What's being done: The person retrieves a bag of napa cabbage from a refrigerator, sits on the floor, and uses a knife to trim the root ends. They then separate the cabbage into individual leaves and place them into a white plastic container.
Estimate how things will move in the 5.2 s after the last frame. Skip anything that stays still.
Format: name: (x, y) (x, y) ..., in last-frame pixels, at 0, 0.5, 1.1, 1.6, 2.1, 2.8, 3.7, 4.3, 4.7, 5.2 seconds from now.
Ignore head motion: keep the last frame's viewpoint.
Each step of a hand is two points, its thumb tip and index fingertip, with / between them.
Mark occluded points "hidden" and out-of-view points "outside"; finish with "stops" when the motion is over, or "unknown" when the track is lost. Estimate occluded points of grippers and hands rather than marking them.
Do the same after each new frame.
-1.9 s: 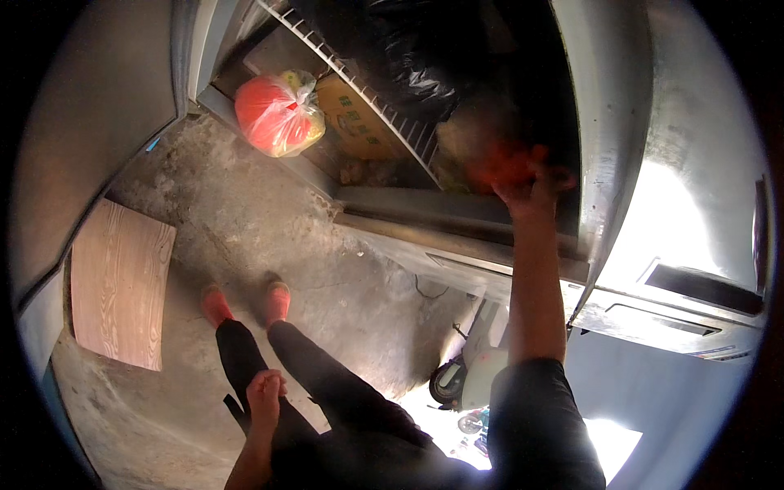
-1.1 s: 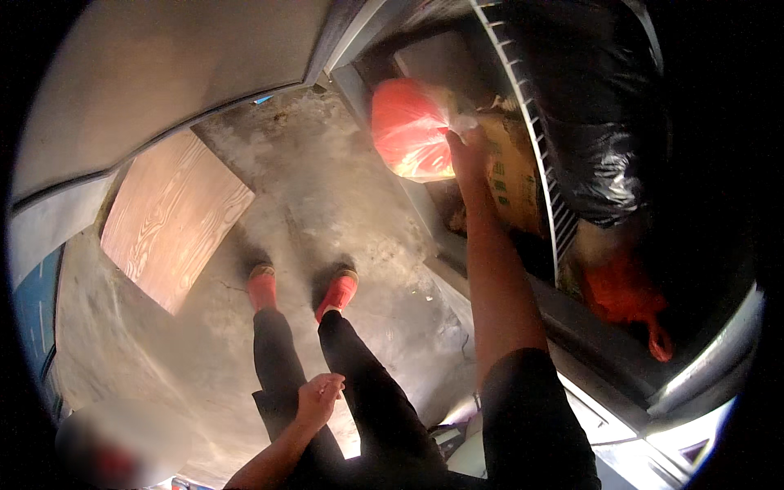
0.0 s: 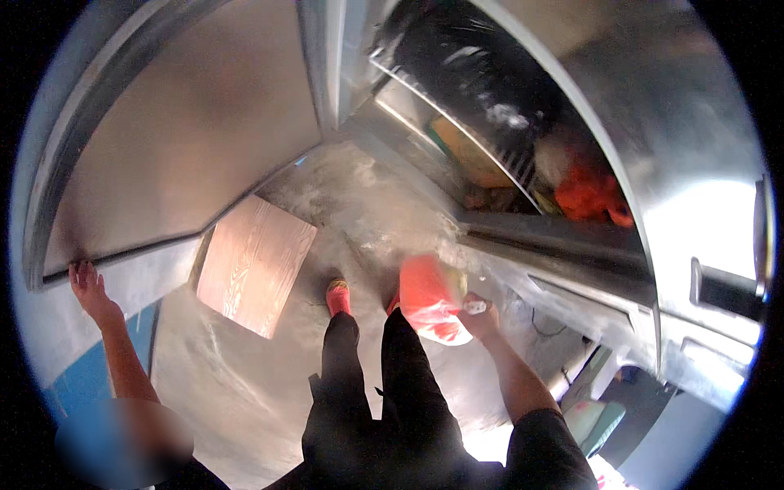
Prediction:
steel refrigerator door: (184, 135) (195, 125) (300, 277) (568, 294) (582, 392) hidden hidden hidden hidden hidden
translucent white plastic bag: (435, 300) (468, 375) (477, 408) (462, 445) (464, 474) outside outside outside outside outside
red plastic bag: (426, 296) (462, 369) (472, 404) (462, 440) (463, 469) outside outside outside outside outside
left hand: (88, 269)/(75, 264) (51, 181)/(40, 144) (161, 324)/(138, 294) (452, 333)/(451, 320) (505, 417)/(499, 420) outside outside outside outside outside
right hand: (451, 313)/(463, 300) (475, 386)/(482, 379) (476, 415)/(483, 413) (464, 458)/(467, 458) (460, 485)/(459, 487) outside outside outside outside outside

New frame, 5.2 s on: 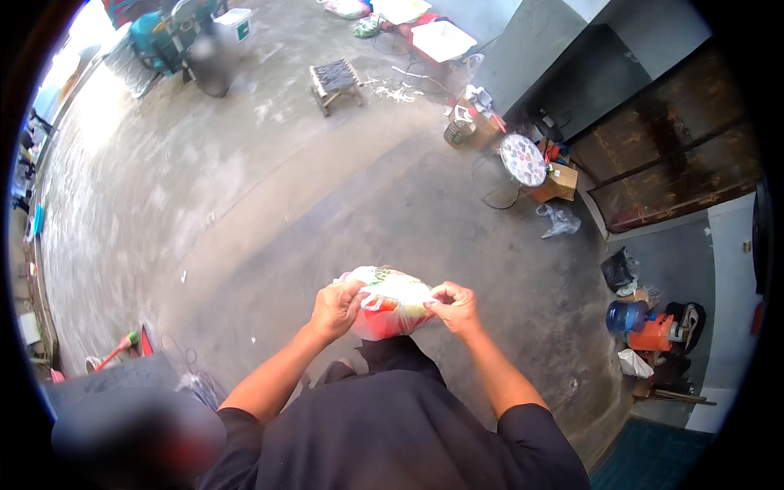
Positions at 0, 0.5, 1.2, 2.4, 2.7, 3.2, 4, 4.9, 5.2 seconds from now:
translucent white plastic bag: (386, 301) (409, 111) (428, 84) (432, 91) (429, 88) (417, 84) (421, 101) (425, 113) (424, 113)
red plastic bag: (382, 318) (396, 135) (418, 94) (424, 99) (422, 99) (417, 96) (420, 112) (416, 125) (424, 124)
left hand: (367, 298)/(367, 291) (380, 101)/(382, 109) (422, 76)/(422, 82) (425, 81)/(429, 86) (419, 80)/(425, 85) (412, 78)/(420, 83) (418, 112)/(420, 115) (420, 108)/(419, 112) (424, 108)/(423, 111)
right hand: (428, 307)/(432, 306) (441, 148)/(448, 149) (428, 122)/(432, 124) (413, 115)/(419, 117) (425, 113)/(427, 116) (431, 105)/(431, 107) (424, 107)/(428, 108) (425, 137)/(427, 135) (425, 138)/(429, 138)

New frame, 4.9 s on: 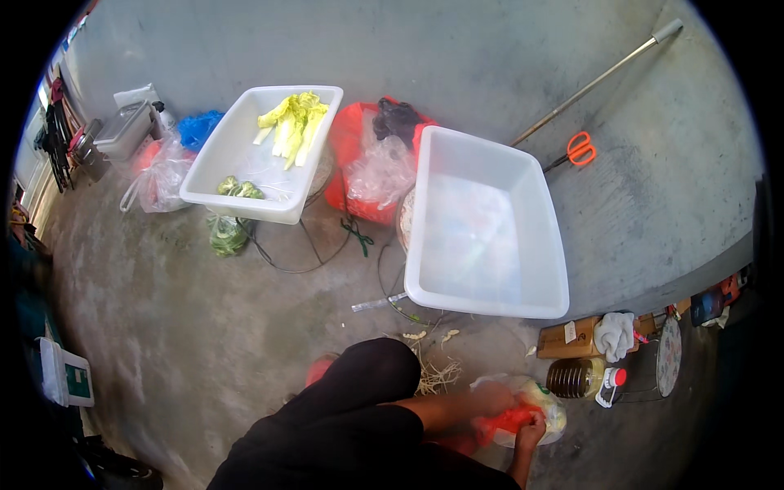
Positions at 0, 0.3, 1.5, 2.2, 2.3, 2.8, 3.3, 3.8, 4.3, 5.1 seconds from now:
translucent white plastic bag: (524, 410) (521, 409) (565, 417) stops
red plastic bag: (508, 423) (518, 409) (525, 409) (518, 410) (517, 409) (530, 420) (503, 402) (529, 420) (559, 424) (559, 424)
napa cabbage: hidden hidden hidden hidden hidden (523, 421) (567, 436) (574, 452) (558, 452) (547, 451)
left hand: (511, 406)/(506, 406) (509, 391)/(504, 391) (508, 389)/(514, 390) (500, 390)/(506, 390) (505, 388)/(511, 380) (495, 383)/(493, 387) (471, 370)/(463, 364) (476, 402)/(509, 376) (512, 438)/(537, 440) (538, 336)/(541, 337)
right hand: (525, 417)/(526, 414) (532, 427)/(536, 421) (501, 409)/(500, 405) (482, 394)/(490, 382) (489, 403)/(497, 391) (515, 440)/(527, 425) (574, 450)/(586, 419) (596, 463)/(595, 432) (581, 460)/(578, 428) (571, 456)/(564, 428)

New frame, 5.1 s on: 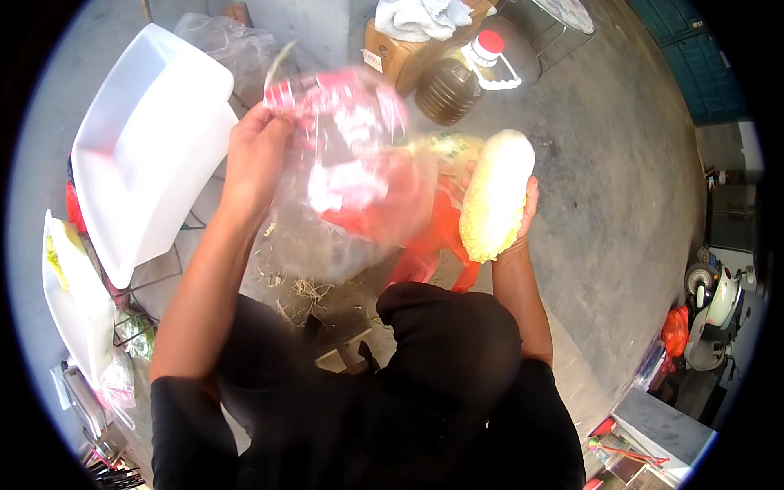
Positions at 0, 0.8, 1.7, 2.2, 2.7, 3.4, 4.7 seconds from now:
napa cabbage: (496, 196) (502, 219) (494, 205) (325, 126) (133, 65) (209, 172) (312, 359)
clear wrapper with red print: (343, 165) (295, 133) stops
knife with pale green handle: hidden hidden hidden hidden hidden (279, 264) (241, 320)
empty white plastic tub: (152, 147) (152, 147) (152, 147) (152, 147) (140, 126) (171, 133) (171, 133)
white cloth: (423, 17) (423, 17) outside (422, 7) stops
left hand: (290, 121)/(301, 115) (396, 228)/(391, 222) (424, 34)/(431, 1) (316, 231)/(316, 221) (221, 172)/(217, 161) (269, 293)/(267, 264) (266, 328)/(263, 321)
right hand: (534, 178)/(486, 153) (538, 201)/(488, 183) (528, 188)/(478, 164) (366, 52)/(280, 86) outside/(106, 24) (190, 111)/(187, 124) (295, 377)/(300, 277)

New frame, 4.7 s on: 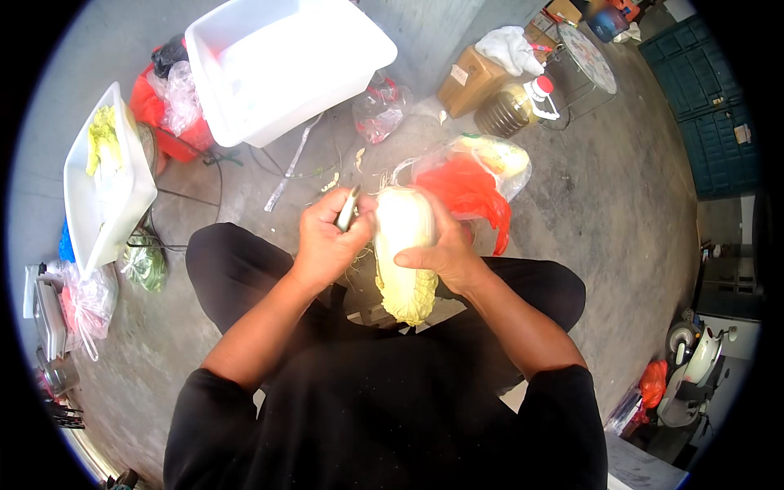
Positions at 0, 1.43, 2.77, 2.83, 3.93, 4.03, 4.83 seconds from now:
napa cabbage: (405, 254) (410, 250) (387, 226) (387, 225) (408, 259) (408, 263) (398, 284)
knife with pale green handle: (350, 206) (333, 196) (332, 194) (331, 193) (399, 246) (403, 252) (380, 267)
left hand: (372, 218)/(372, 211) (335, 197)/(348, 219) (369, 226)/(362, 198) (361, 225)/(361, 200) (348, 261)/(360, 239) (347, 266)/(363, 245) (333, 274)/(345, 257)
right hand: (397, 257)/(408, 188) (411, 227)/(401, 192) (419, 204)/(422, 172) (439, 192)/(421, 171) (419, 278)/(393, 213) (418, 283)/(393, 221) (388, 306)/(384, 246)

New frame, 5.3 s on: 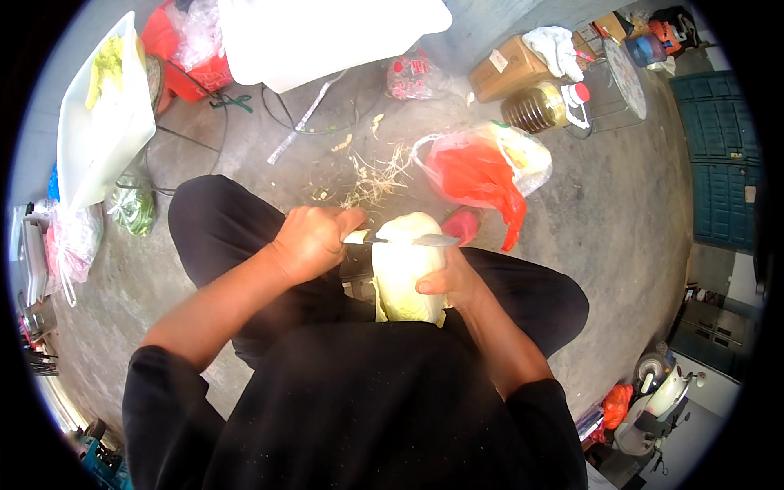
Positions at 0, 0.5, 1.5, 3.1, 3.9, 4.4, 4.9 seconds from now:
napa cabbage: (409, 268) (399, 267) (417, 225) (616, 249) (611, 244) (625, 202) (530, 178)
knife with pale green handle: (394, 239) (386, 223) (372, 194) (412, 161) (524, 62) stops
left hand: (341, 236)/(358, 223) (340, 229)/(357, 212) (344, 222)/(348, 210) (389, 181)/(396, 160) (515, 73)/(518, 61) (548, 137)/(526, 166) (495, 102)/(546, 131)
right hand: (417, 286)/(392, 231) (390, 279)/(390, 223) (392, 252)/(433, 192) (674, 262)/(630, 161) (657, 250)/(614, 184) (649, 225)/(632, 175) (498, 267)/(579, 214)

